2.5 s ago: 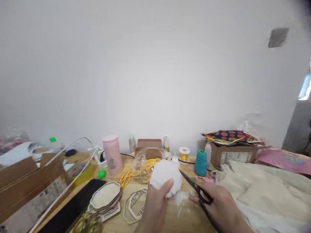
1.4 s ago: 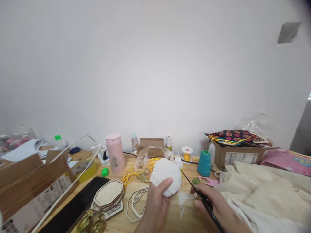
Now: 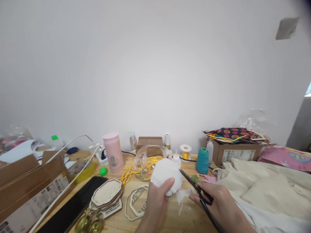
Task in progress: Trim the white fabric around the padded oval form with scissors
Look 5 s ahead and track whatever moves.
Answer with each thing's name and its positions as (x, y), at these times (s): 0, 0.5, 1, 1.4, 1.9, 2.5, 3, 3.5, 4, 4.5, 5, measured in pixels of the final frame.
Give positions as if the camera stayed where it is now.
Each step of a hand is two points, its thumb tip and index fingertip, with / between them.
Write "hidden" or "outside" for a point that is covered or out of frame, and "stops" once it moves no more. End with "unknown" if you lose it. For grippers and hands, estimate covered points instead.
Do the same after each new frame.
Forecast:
left hand: (173, 175)/(164, 159) (173, 175)/(165, 160) (171, 176)/(165, 160) (168, 173)/(157, 159) (172, 175)/(163, 160) (172, 175)/(164, 159) (173, 176)/(165, 160) stops
right hand: (191, 194)/(203, 203) (191, 193)/(202, 203) (194, 200)/(195, 200) (192, 195)/(198, 199) (191, 194)/(205, 202) (193, 195)/(206, 204) (193, 193)/(204, 203) (195, 192)/(201, 199) (195, 192)/(204, 202) (192, 199)/(201, 201) (195, 192)/(201, 198)

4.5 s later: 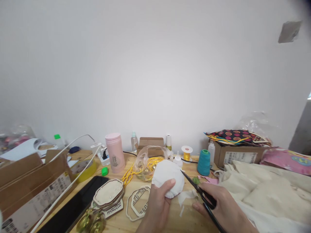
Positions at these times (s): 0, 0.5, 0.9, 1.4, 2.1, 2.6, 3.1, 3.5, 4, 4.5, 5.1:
white fabric-covered padded oval form: (168, 179) (169, 179) (168, 179) (175, 184) (182, 191) (174, 184) (171, 182) (169, 181) (165, 177) stops
black scissors: (201, 192) (202, 192) (199, 195) (208, 189) (211, 187) (204, 190) (204, 187) (206, 184) (196, 191) stops
left hand: (173, 177)/(167, 161) (174, 178)/(168, 162) (173, 178)/(164, 163) (180, 182)/(175, 168) (192, 191)/(190, 180) (179, 180)/(174, 168) (177, 177)/(170, 166) (175, 175)/(166, 164) (169, 173)/(164, 163) stops
right hand: (193, 201)/(203, 203) (196, 194)/(203, 200) (192, 199)/(197, 206) (200, 189)/(196, 185) (199, 187)/(200, 179) (194, 183)/(195, 187) (201, 185)/(193, 181) (207, 182)/(195, 178) (191, 196)/(198, 199) (191, 195)/(196, 195) (192, 193)/(197, 196)

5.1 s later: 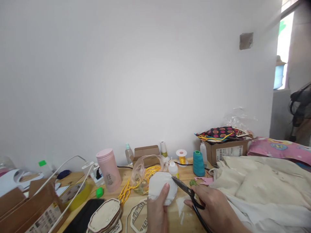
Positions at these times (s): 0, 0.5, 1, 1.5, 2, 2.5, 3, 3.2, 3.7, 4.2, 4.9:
white fabric-covered padded oval form: (163, 188) (162, 188) (185, 206) (176, 198) (163, 191) (162, 196) (161, 195) (160, 194) (160, 193) (160, 191) (159, 190)
black scissors: (192, 195) (198, 187) (201, 193) (193, 192) (194, 179) (192, 194) (190, 195) (189, 195) (189, 195) (190, 191) (193, 184)
left hand: (165, 182)/(160, 173) (166, 183)/(159, 174) (184, 196)/(179, 186) (175, 188)/(181, 185) (161, 183)/(161, 180) (161, 187)/(159, 184) (162, 186)/(158, 180) (160, 185)/(156, 179) (161, 184)/(154, 179) (161, 183)/(157, 179) (161, 182)/(155, 176)
right hand: (189, 199)/(194, 200) (191, 189)/(193, 190) (193, 191)/(189, 193) (181, 195)/(183, 188) (193, 179)/(183, 175) (189, 198)/(186, 186) (187, 198)/(186, 190) (186, 199)/(186, 192) (184, 199)/(187, 196) (182, 194)/(191, 200) (190, 179)/(185, 185)

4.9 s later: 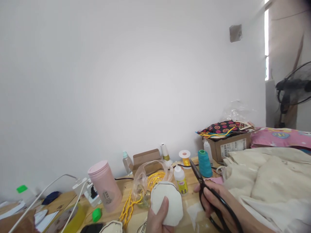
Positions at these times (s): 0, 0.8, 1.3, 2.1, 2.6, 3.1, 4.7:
white fabric-covered padded oval form: (167, 203) (177, 209) (177, 209) (175, 210) stops
black scissors: (206, 191) (197, 207) (197, 206) (202, 208) (204, 209) (203, 209) (201, 203)
left hand: (169, 194)/(161, 186) (175, 199)/(170, 192) (176, 199)/(174, 192) (176, 200)/(175, 193) (175, 202)/(174, 192) (175, 203)/(175, 192) (177, 205)/(176, 194)
right hand: (203, 186)/(197, 192) (195, 219)/(188, 215) (193, 216)/(192, 222) (199, 217)/(201, 225) (199, 218)/(208, 224) (200, 221)/(207, 225) (200, 213)/(198, 214)

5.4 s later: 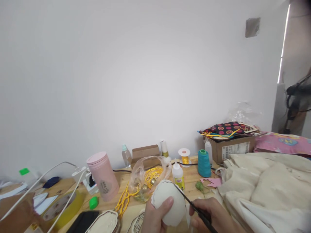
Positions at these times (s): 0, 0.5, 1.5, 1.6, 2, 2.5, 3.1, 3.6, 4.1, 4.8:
black scissors: (194, 208) (199, 199) (194, 205) (194, 209) (193, 207) (197, 208) (198, 207) (199, 211) stops
left hand: (172, 195)/(165, 180) (172, 199)/(169, 184) (166, 193)/(163, 179) (168, 194)/(163, 180) (168, 194)/(160, 180) (168, 196)/(162, 181) (165, 193)/(162, 181) (169, 196)/(165, 185) (169, 200)/(166, 188) (168, 199)/(165, 188)
right hand: (188, 220)/(194, 223) (195, 195)/(192, 207) (189, 218)/(187, 214) (189, 217)/(188, 217) (189, 221)/(189, 222) (193, 222)/(195, 221) (198, 225)/(195, 218) (192, 218)/(200, 227) (195, 222)/(200, 222) unknown

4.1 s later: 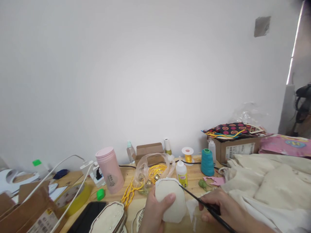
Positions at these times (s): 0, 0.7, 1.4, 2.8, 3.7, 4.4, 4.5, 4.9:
white fabric-covered padded oval form: (171, 199) (169, 199) (170, 201) (177, 205) (172, 200) (175, 205) stops
left hand: (174, 193)/(170, 183) (173, 192)/(170, 182) (174, 195)/(170, 184) (180, 198)/(177, 189) (177, 196)/(171, 185) (180, 202)/(174, 184) (180, 203)/(174, 185) (181, 205)/(174, 185)

